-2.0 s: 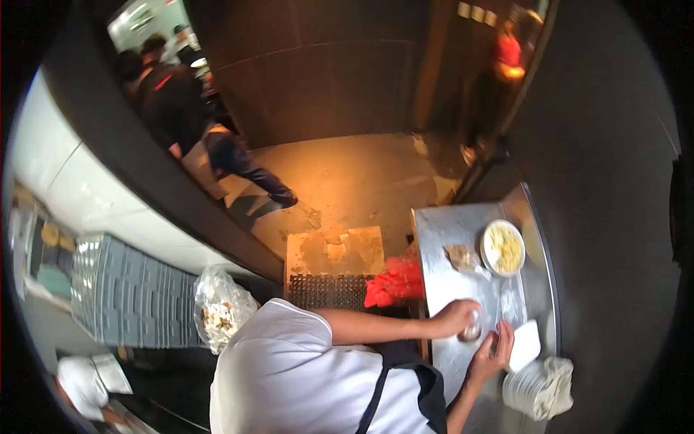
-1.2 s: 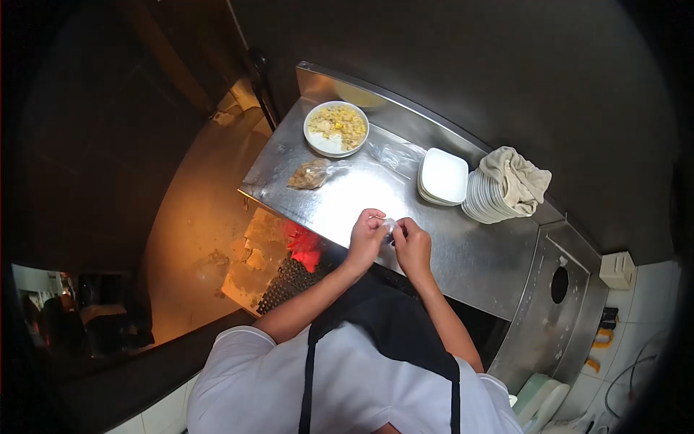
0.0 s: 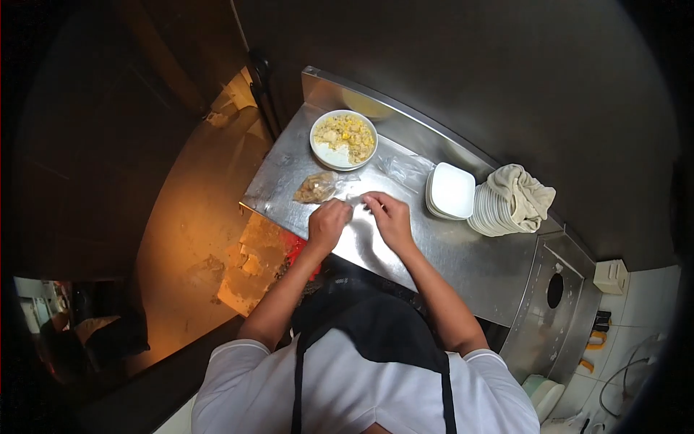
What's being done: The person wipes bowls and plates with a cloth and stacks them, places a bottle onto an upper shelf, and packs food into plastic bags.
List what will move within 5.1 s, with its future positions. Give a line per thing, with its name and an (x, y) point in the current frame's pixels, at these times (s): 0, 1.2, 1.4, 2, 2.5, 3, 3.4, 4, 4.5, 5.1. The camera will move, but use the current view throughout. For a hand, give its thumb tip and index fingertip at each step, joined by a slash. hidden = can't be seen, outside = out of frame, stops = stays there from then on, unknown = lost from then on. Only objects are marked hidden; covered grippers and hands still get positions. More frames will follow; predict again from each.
small knotted plastic bag of dark food: (351, 204) (333, 208) stops
clear open plastic bag: (402, 170) (409, 235) (395, 221) (374, 235) (387, 253) (360, 238) (348, 258) (367, 261) (380, 253) (387, 241)
left hand: (346, 209)/(342, 206) (420, 223)/(421, 226) (377, 215)/(377, 215) (385, 242)/(384, 243) (403, 265)/(403, 268) (334, 266)/(343, 258) (313, 262)/(316, 262) (371, 272)/(364, 271) (386, 252)/(373, 250) (370, 236)/(378, 237)
right hand: (369, 200)/(370, 195) (435, 242)/(429, 240) (463, 267)/(458, 267) (512, 285)/(525, 283) (508, 267)/(512, 260) (441, 246)/(419, 251) (410, 266)/(411, 258) (402, 271)/(399, 264) (413, 265)/(413, 265) (423, 250)/(430, 252)

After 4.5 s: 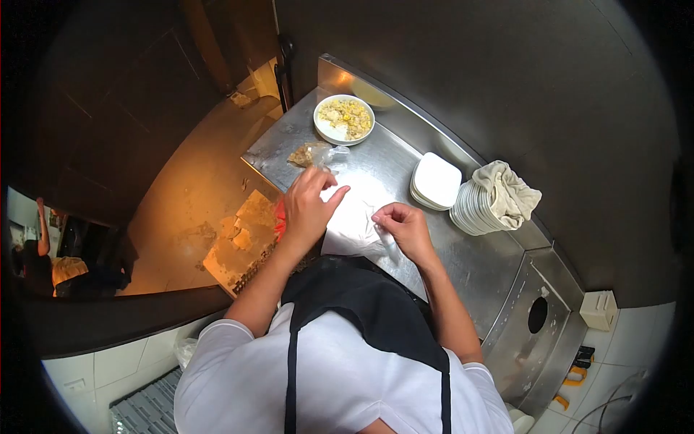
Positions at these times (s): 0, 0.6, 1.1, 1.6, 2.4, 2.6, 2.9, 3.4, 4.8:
white bowl of fried rice: (344, 119) (344, 119) (344, 119) (344, 119) (345, 120) (351, 126) (368, 169) (401, 220) (410, 235)
clear open plastic bag: (356, 225) (363, 209) (362, 205) (364, 216) (345, 169) (340, 174) (350, 223) (373, 245) (395, 284)
left hand: (348, 192)/(337, 188) (341, 186)/(349, 189) (353, 192)/(354, 175) (342, 209)/(349, 215) (340, 185)/(339, 173) (336, 186)/(339, 180) (352, 187)/(350, 181) (373, 211)/(382, 207) (382, 273)/(385, 273)
right hand: (375, 218)/(376, 221) (392, 216)/(399, 218) (366, 196)/(362, 203) (392, 198)/(387, 193) (355, 136)/(351, 143) (358, 147)/(352, 151) (372, 195)/(370, 195) (421, 241)/(408, 235) (422, 278)/(421, 272)

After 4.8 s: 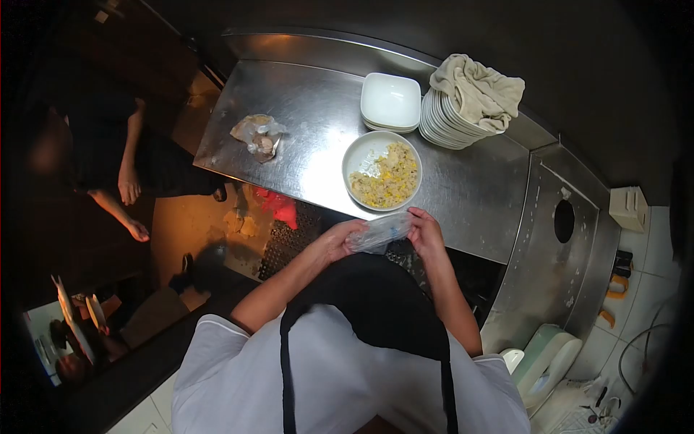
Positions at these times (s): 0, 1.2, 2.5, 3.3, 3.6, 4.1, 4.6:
white bowl of fried rice: (382, 171) (417, 169) (433, 169) (426, 171) (437, 176) (453, 172) (461, 172)
clear open plastic bag: (381, 232) (415, 204) (427, 207) (423, 212) (430, 211) (446, 205) (455, 210)
left hand: (361, 225)/(366, 223) (386, 185)/(389, 171) (404, 180)/(407, 163) (399, 181)/(401, 167) (405, 183)/(413, 161) (423, 173)/(432, 154) (431, 174)/(438, 163)
right hand: (411, 216)/(408, 209) (447, 192)/(458, 165) (456, 186)/(469, 164) (451, 196)/(454, 182) (464, 194)/(466, 178) (485, 190)/(488, 175) (494, 196)/(501, 177)

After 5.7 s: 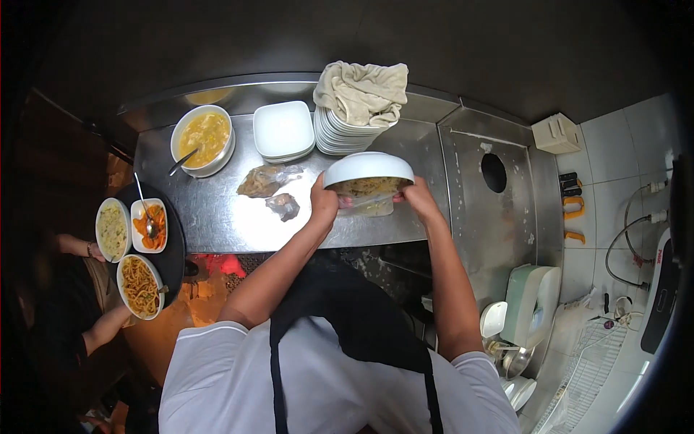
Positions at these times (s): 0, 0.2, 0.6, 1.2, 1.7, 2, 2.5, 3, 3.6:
white bowl of fried rice: (369, 175) (370, 178) (365, 172) (399, 156) (404, 146) (419, 149) (413, 144) (413, 144) (408, 136)
clear open plastic bag: (367, 205) (368, 206) (370, 201) (402, 188) (403, 183) (420, 184) (417, 180) (420, 179) (418, 168)
left hand: (332, 192)/(338, 170) (333, 190)/(341, 171) (337, 188)/(339, 169) (375, 166)/(379, 153) (379, 157)/(384, 158) (392, 159)/(395, 150) (389, 165)/(388, 153) (392, 170)/(391, 159) (388, 162)/(385, 151)
right hand: (399, 186)/(392, 181) (398, 190)/(392, 185) (397, 183)/(393, 173) (430, 168)/(426, 154) (431, 158)/(429, 152) (443, 162)/(440, 157) (442, 157)/(440, 148) (443, 140)/(438, 144) (442, 138)/(435, 133)

